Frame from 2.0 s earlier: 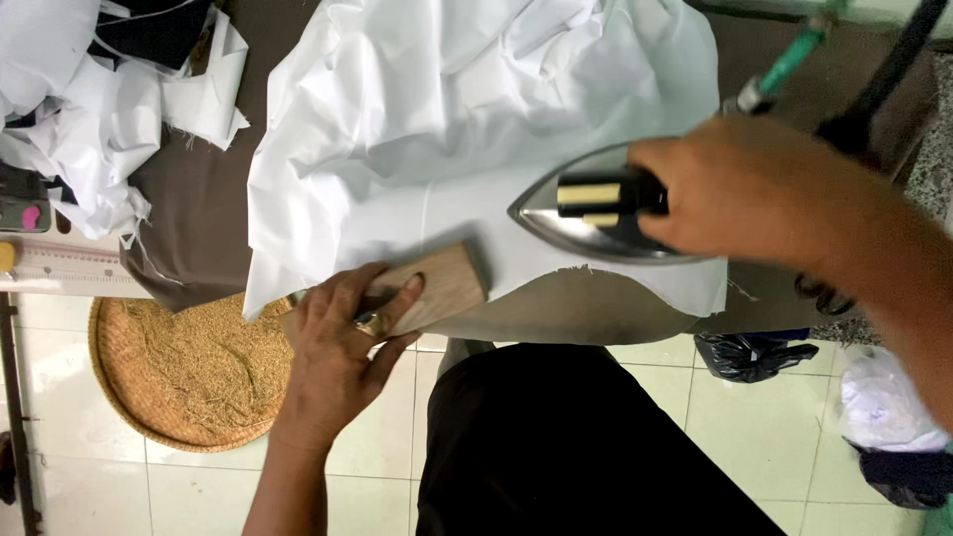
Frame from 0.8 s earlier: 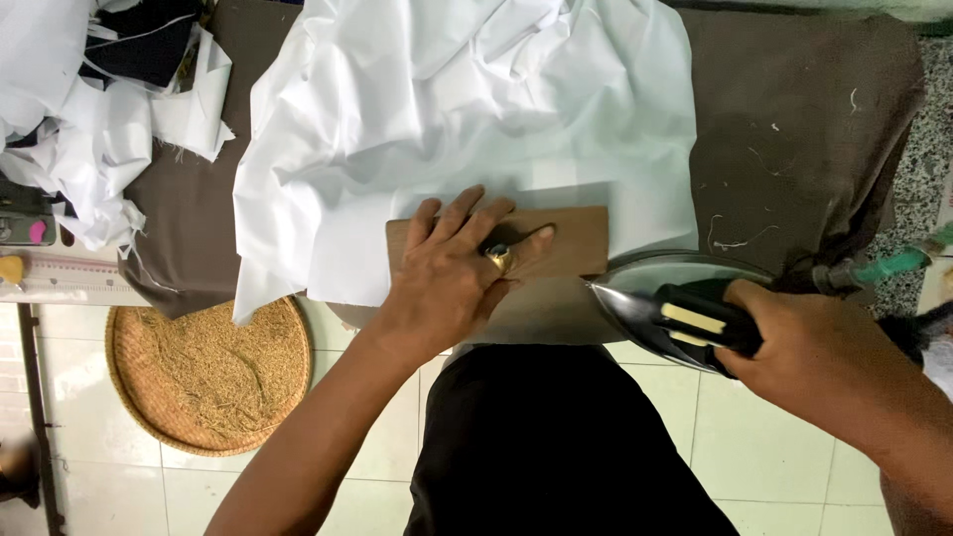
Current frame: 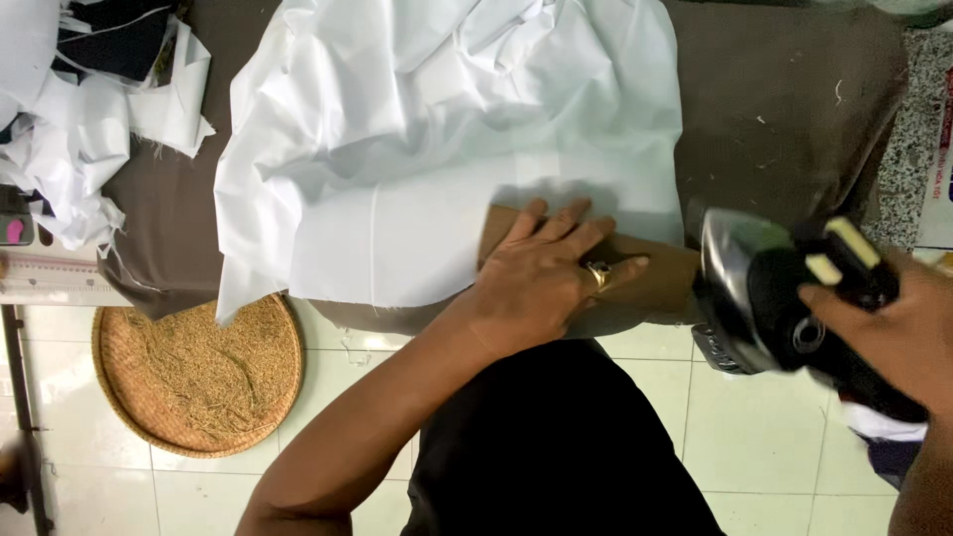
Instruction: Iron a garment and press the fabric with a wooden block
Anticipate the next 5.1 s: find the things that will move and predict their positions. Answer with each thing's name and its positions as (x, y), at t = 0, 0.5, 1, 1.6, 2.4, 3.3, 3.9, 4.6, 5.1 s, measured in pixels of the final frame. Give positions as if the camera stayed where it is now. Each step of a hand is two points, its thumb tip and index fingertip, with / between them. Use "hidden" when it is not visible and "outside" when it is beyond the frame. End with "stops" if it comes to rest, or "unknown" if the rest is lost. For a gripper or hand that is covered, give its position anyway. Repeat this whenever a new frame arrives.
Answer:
black and silver steam iron: (797, 305) (586, 225) (422, 203) (476, 248) (486, 254) (731, 272) (860, 85) (734, 110) (734, 110)
rectangular wooden block: (590, 268) (402, 287) (318, 276) (310, 273) (334, 226) (483, 219) (596, 149) (439, 275) (123, 235)
left hand: (589, 298)/(641, 269) (439, 314)/(458, 271) (387, 304)/(379, 247) (373, 304)/(358, 251) (375, 267)/(357, 208) (493, 271)/(533, 212) (596, 180)/(632, 129) (511, 281)/(541, 236) (184, 247)/(133, 224)
right hand: (809, 286)/(830, 280) (610, 192)/(643, 179) (572, 158)/(599, 144) (566, 280)/(565, 260) (466, 295)/(466, 293) (730, 264)/(752, 244) (820, 107)/(860, 112) (770, 129)/(779, 117) (761, 240)/(765, 244)

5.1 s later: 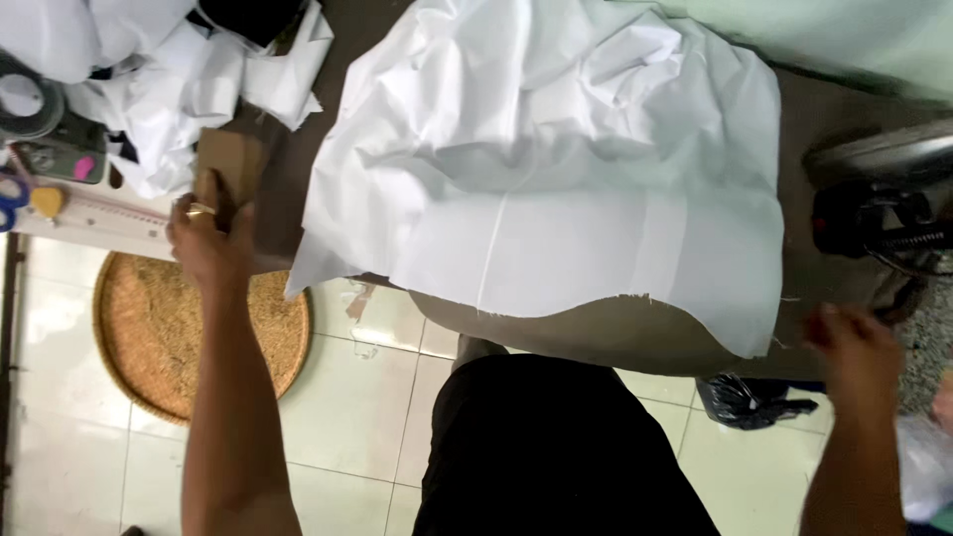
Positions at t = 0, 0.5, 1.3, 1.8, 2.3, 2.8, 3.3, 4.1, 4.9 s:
black and silver steam iron: (886, 194) (886, 194) (886, 194) (886, 194) (886, 194) (886, 194) (886, 194) (589, 184) (608, 231)
white garment: (551, 164) (543, 156) (496, 184) (518, 179) (496, 165) stops
left hand: (263, 214)/(222, 183) (361, 231)/(427, 255) (235, 246)/(240, 256) (542, 250)/(545, 234) (487, 322)/(500, 328) (547, 250)/(533, 178) (587, 310)/(580, 237) (817, 326)/(794, 242) (808, 331)/(782, 245)
right hand: (824, 304)/(826, 309) (744, 304)/(720, 300) (733, 334)/(732, 318) (662, 232)/(670, 222) (759, 246)/(748, 223) (663, 250)/(696, 176) (920, 256)/outside (557, 164)/(569, 128) (577, 241)/(580, 205)

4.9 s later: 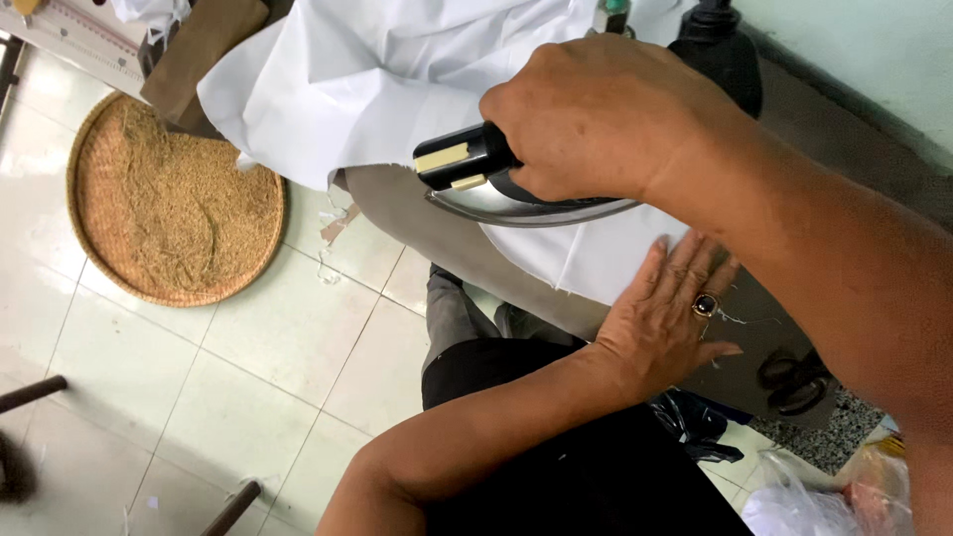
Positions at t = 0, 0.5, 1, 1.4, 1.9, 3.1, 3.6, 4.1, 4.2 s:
black and silver steam iron: (558, 171) (602, 211) (560, 223) (554, 253) (574, 258) (582, 240) (624, 186) (591, 184) (587, 185)
rectangular wooden block: (201, 57) (201, 57) (201, 57) (201, 57) (204, 35) (396, 109) (423, 139) (381, 122) (377, 121)
left hand: (737, 351)/(739, 255) (716, 449)/(703, 402) (454, 174)/(472, 98) (439, 162)/(450, 99) (229, 40)/(210, 30) (420, 174)/(444, 102) (420, 192)/(473, 145) (366, 171)/(382, 99) (363, 171)/(378, 99)
right hand: (521, 166)/(538, 134) (561, 210)/(568, 201) (570, 280)/(591, 251) (584, 322)/(608, 298) (592, 357)/(610, 327) (604, 274)/(651, 276) (634, 186)/(677, 194) (587, 213)/(620, 204) (582, 218)/(614, 208)

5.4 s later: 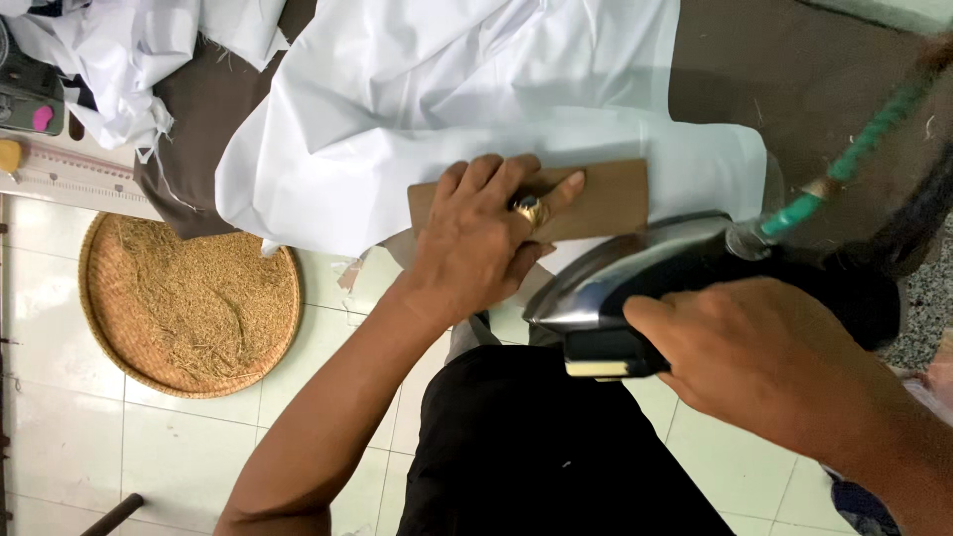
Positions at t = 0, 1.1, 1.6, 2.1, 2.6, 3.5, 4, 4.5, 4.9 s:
black and silver steam iron: (670, 290) (834, 322) (644, 116) (574, 165) (664, 165) (746, 283) (784, 235) (765, 131) (675, 153)
rectangular wooden block: (529, 205) (622, 271) (721, 277) (763, 284) (674, 432) (589, 222) (615, 250) (646, 275) (727, 274)
left hand: (545, 249)/(580, 178) (601, 310)/(652, 261) (693, 301)/(767, 263) (757, 302)/(810, 277) (623, 461)/(659, 398) (570, 259)/(588, 195) (581, 293)/(624, 238) (611, 315)/(658, 260) (664, 309)/(729, 259)
right hand: (678, 360)/(676, 348) (850, 312)/(881, 290) (694, 90)/(716, 67) (563, 164)/(564, 157) (678, 182)/(677, 167) (769, 342)/(788, 313) (807, 219)/(825, 199) (774, 82)/(786, 55) (686, 130)/(676, 116)

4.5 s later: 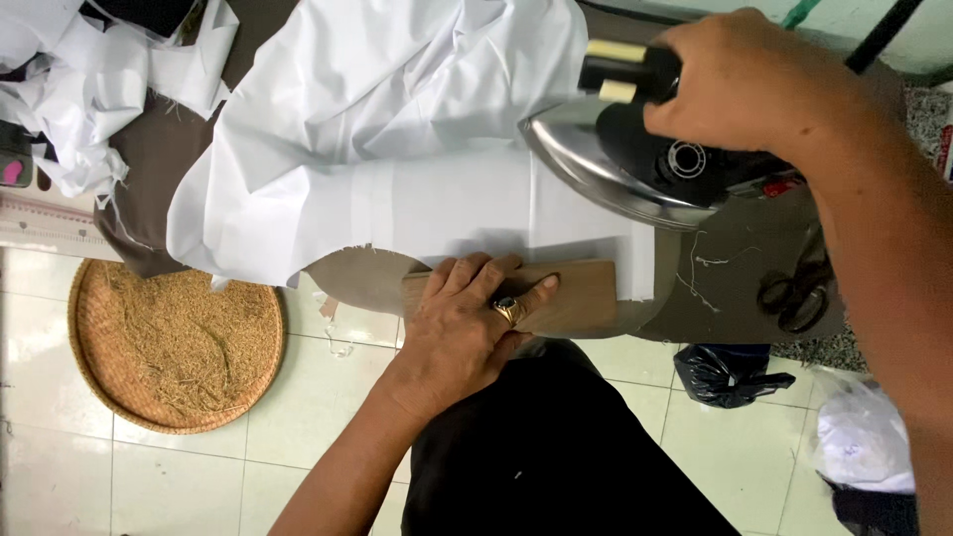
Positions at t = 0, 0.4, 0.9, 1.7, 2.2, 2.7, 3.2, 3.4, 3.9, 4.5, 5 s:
black and silver steam iron: (652, 156) (569, 181) (642, 223) (700, 317) (822, 193) (777, 129) stops
rectangular wooden block: (511, 298) (591, 292) (420, 292) (612, 215) (640, 282) (603, 279) (450, 232) (510, 226) (716, 234) (679, 238) (679, 238)
white garment: (410, 137) (410, 137) (410, 137) (410, 137) (410, 137) (410, 137) (410, 137) (410, 137) (415, 146) (397, 139) (194, 129)
left hand: (527, 334)/(556, 281) (582, 326)/(635, 275) (433, 328)/(419, 285) (626, 248)/(650, 187) (630, 313)/(672, 256) (583, 314)/(622, 261) (481, 280)/(494, 217) (542, 271)/(543, 190) (272, 245)/(283, 263) (247, 223)/(252, 207) outside
right hand: (640, 114)/(655, 89) (561, 162)/(558, 149) (657, 249)/(648, 228) (725, 378)/(720, 349) (832, 195)/(868, 194) (783, 143)/(804, 155) (776, 212)/(809, 202) (552, 288)/(572, 244) (702, 268)/(729, 267) (618, 290)/(625, 270) (418, 315)/(411, 307)

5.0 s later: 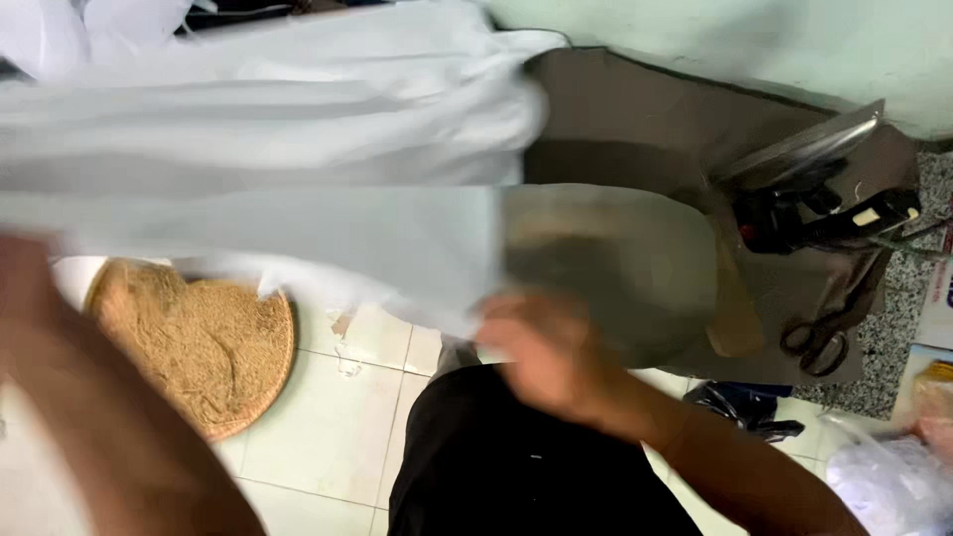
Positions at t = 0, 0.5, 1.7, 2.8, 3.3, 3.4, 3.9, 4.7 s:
black and silver steam iron: (804, 191) (804, 191) (804, 191) (804, 191) (836, 221) (810, 284) (647, 367) (660, 330)
white garment: (283, 156) (442, 188) (453, 180) stops
left hand: (4, 185)/(23, 155) outside/(470, 9) (468, 295)/(434, 223) (612, 371)/(630, 337) (543, 311)/(554, 285) (566, 292)/(566, 273) (595, 241)/(608, 213) (495, 292)/(457, 220)
right hand: (494, 343)/(490, 335) (629, 375)/(620, 385) (569, 329)/(625, 240) (799, 240)/(845, 214) (871, 202)/(858, 229) (854, 292)/(857, 299) (586, 437)/(644, 416) (633, 409)/(676, 366)

